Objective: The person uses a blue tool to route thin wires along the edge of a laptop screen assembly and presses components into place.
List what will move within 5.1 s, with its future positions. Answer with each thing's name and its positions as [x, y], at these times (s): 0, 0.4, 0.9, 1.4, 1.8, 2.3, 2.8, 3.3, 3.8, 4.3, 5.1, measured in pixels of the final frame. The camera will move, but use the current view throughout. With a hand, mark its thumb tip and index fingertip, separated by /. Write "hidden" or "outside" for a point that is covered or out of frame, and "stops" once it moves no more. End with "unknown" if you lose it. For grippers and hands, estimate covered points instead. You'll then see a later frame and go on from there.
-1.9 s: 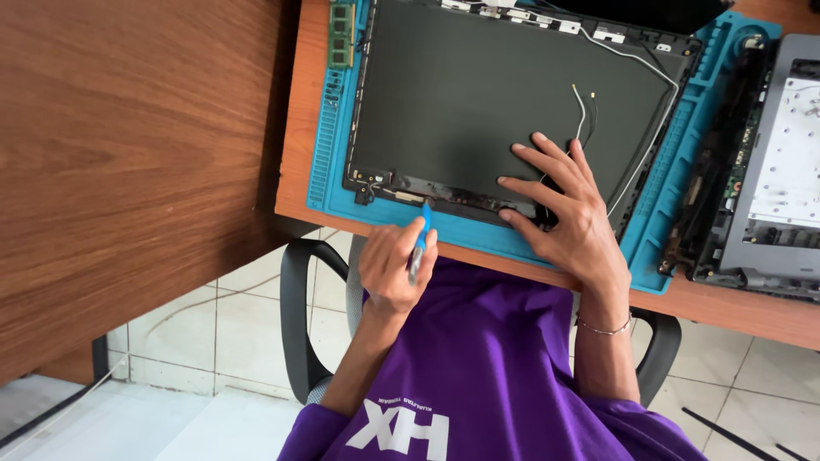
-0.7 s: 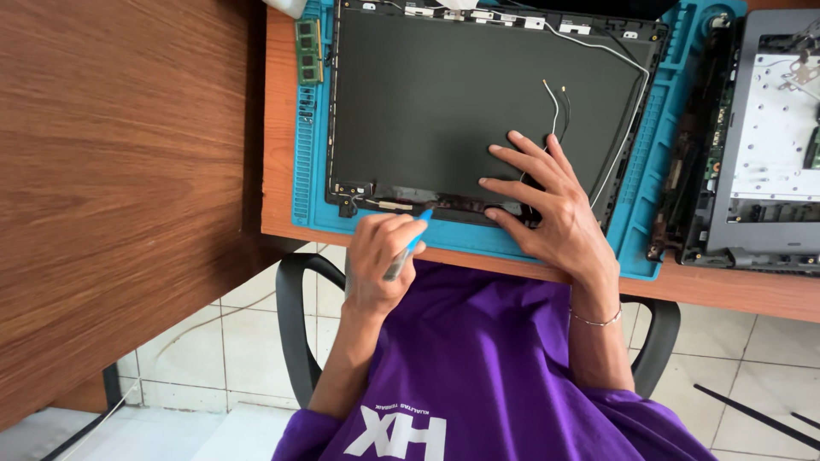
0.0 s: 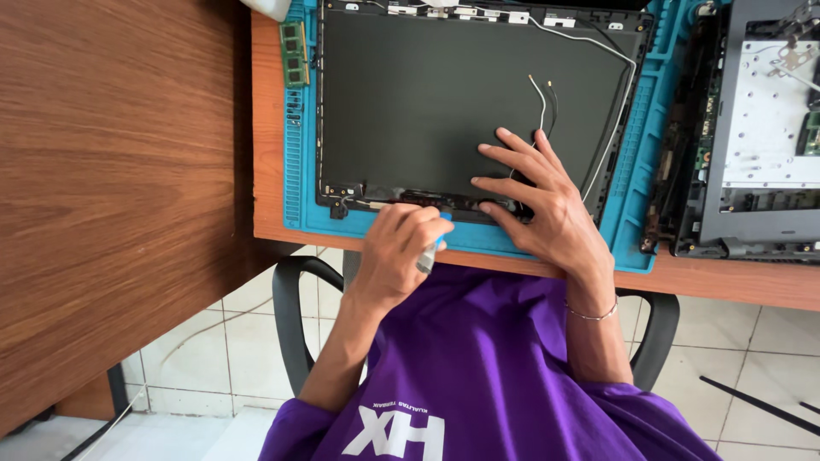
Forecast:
blue-handled brush tool: [434, 241] [421, 236] [408, 237] [360, 214] [305, 163] [296, 159] [294, 152] [312, 173] [435, 247] [446, 244] [439, 246]
left hand: [443, 236]/[446, 224] [425, 229]/[435, 216] [418, 228]/[421, 219] [368, 209]/[358, 196] [321, 157]/[318, 131] [312, 154]/[308, 125] [307, 145]/[303, 116] [334, 168]/[324, 137] [450, 244]/[450, 227] [464, 231]/[454, 218] [459, 230]/[451, 220]
right hand: [483, 210]/[475, 185] [502, 210]/[491, 188] [533, 189]/[532, 167] [558, 178]/[555, 153] [554, 178]/[557, 146] [581, 169]/[592, 138] [584, 174]/[600, 136] [570, 188]/[590, 141] [528, 233]/[534, 191] [537, 225]/[539, 192] [536, 224]/[540, 191]

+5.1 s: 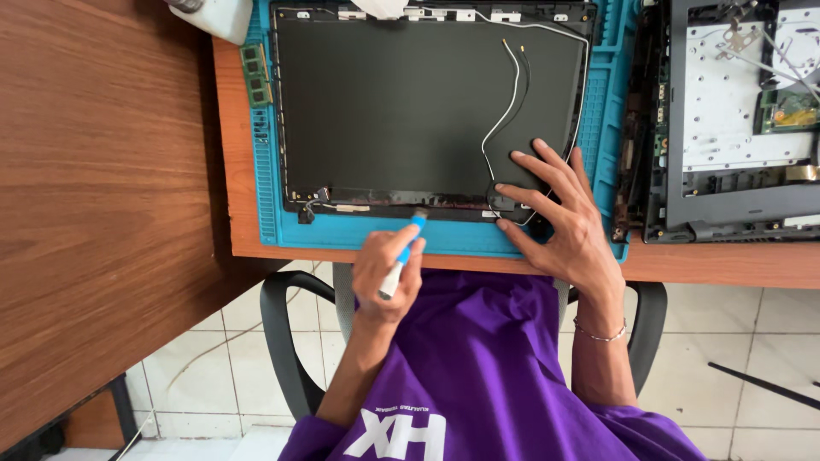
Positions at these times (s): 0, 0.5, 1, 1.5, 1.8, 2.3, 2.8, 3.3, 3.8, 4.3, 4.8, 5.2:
blue-handled brush tool: [404, 254] [410, 256] [418, 251] [437, 249] [433, 253] [460, 255] [453, 253] [455, 247] [462, 250] [468, 245] [445, 231] [443, 230]
left hand: [423, 236]/[411, 228] [427, 239]/[416, 232] [432, 232]/[423, 224] [452, 235]/[442, 224] [449, 236]/[438, 227] [480, 244]/[471, 235] [471, 240]/[465, 234] [472, 237]/[467, 229] [482, 238]/[477, 228] [489, 235]/[488, 223] [466, 220]/[463, 206] [464, 219]/[460, 203]
right hand: [501, 224]/[499, 191] [500, 221]/[497, 189] [505, 218]/[498, 191] [506, 216]/[499, 197] [508, 216]/[499, 200] [512, 215]/[506, 210] [519, 212]/[509, 209] [529, 211]/[516, 206] [538, 199]/[524, 187] [560, 201]/[547, 170] [540, 228]/[540, 214] [509, 230]/[516, 220]

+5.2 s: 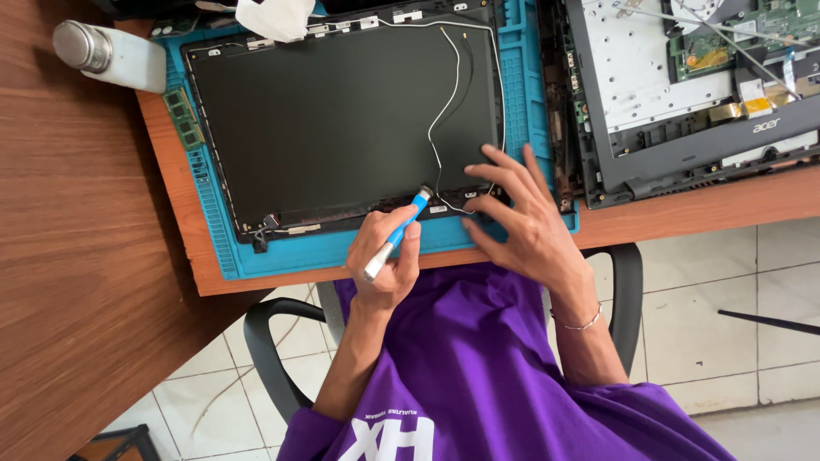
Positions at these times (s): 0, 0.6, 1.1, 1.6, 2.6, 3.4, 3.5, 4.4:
blue-handled brush tool: [396, 236] [413, 237] [437, 241] [448, 238] [426, 266] [423, 269] [401, 267] [404, 270]
white and black antenna wires: [438, 179] [481, 165] [485, 150] stops
left hand: [415, 220]/[407, 206] [434, 227]/[426, 220] [456, 229]/[448, 221] [465, 228]/[459, 220] [444, 249]/[434, 244] [444, 252]/[432, 248] [419, 248]/[406, 245] [422, 249]/[412, 245]
right hand: [466, 221]/[469, 211] [516, 185]/[504, 178] [509, 181]/[501, 161] stops

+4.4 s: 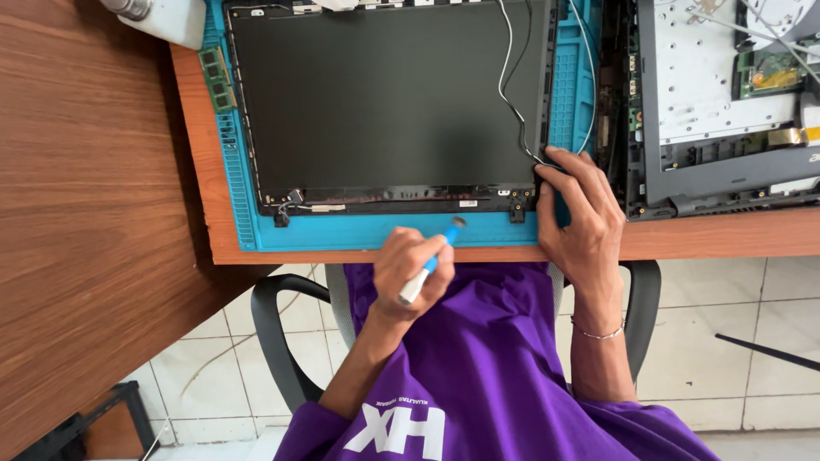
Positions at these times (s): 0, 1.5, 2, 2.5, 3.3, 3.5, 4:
blue-handled brush tool: [430, 262] [474, 232] [469, 228] [469, 216] [488, 218] [504, 228] [502, 237]
left hand: [450, 244]/[441, 238] [488, 221]/[484, 211] [489, 214]/[484, 209] [490, 207]/[485, 200] [514, 211]/[509, 202] [521, 222]/[519, 211] [522, 230]/[520, 220]
right hand: [547, 181]/[541, 165] [546, 183]/[542, 165] [546, 185]/[542, 165] [548, 186]/[542, 166] [564, 197]/[540, 164] stops

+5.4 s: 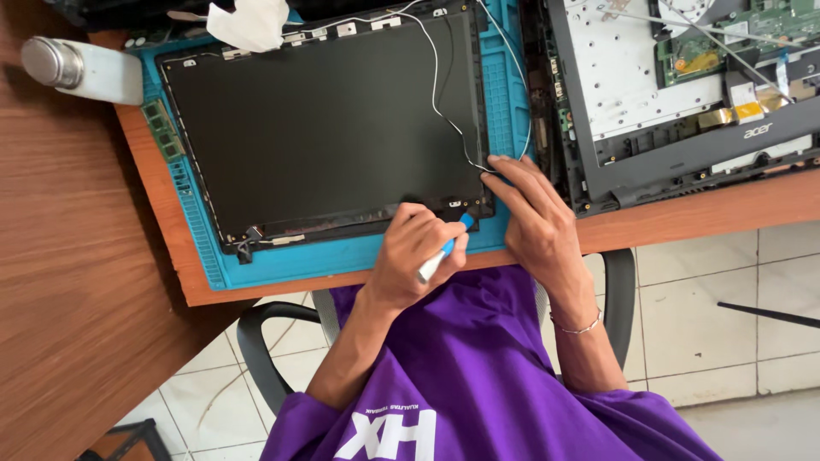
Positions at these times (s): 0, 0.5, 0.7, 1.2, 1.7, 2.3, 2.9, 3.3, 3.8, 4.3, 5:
blue-handled brush tool: [446, 248] [424, 254] [420, 249] [425, 248] [396, 257] [401, 260] [397, 258] [409, 252] [382, 250] [312, 233] [176, 77]
white and black antenna wires: [470, 161] [469, 162] [471, 162] [473, 162] [472, 162] [473, 162] [472, 162] [473, 161] [481, 153] [483, 135] [464, 128]
left hand: [465, 244]/[458, 235] [441, 239]/[433, 237] [439, 239]/[429, 236] [447, 239]/[439, 235] [419, 240]/[411, 242] [421, 244]/[414, 248] [419, 241]/[410, 244] [427, 241]/[418, 244] [399, 238]/[394, 230] [309, 233]/[313, 216] [175, 91]/[166, 74]
right hand: [520, 202]/[489, 174] [519, 199]/[489, 174] [516, 196]/[488, 175] [517, 196]/[490, 174] [516, 195]/[490, 175] [514, 194]/[490, 175] [514, 195]/[489, 174] [514, 192]/[489, 174] [502, 183]/[491, 167] [490, 168]/[482, 154] [473, 157]/[468, 149]

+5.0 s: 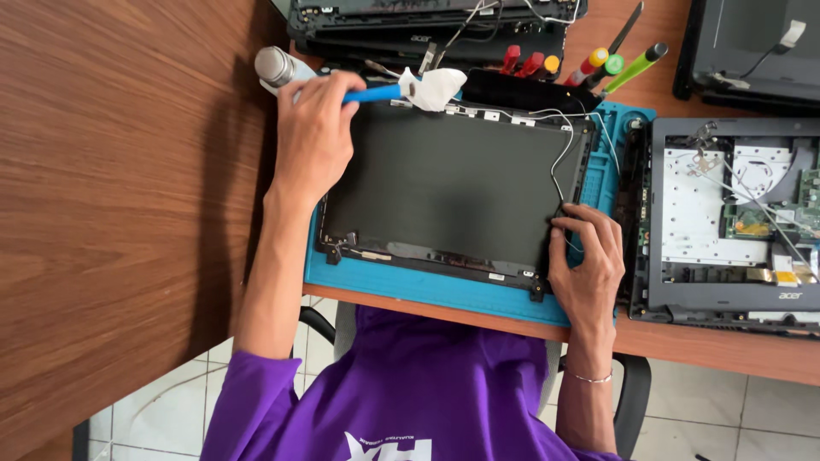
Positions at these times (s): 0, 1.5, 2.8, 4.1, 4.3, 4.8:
blue-handled brush tool: [363, 95] [385, 89] [374, 90] stops
white and black antenna wires: [561, 205] [558, 203] [551, 243] [539, 201] [558, 235] [606, 142]
left hand: [355, 103]/[360, 91] [372, 89]/[368, 84] [328, 192]/[316, 168] [446, 150]/[455, 121] [446, 146]/[453, 112] [448, 147]/[453, 108]
right hand: [559, 230]/[559, 222] [554, 229]/[554, 221] [588, 218]/[603, 186] [523, 137]/[522, 114] [515, 138]/[509, 117] [511, 139]/[504, 106]

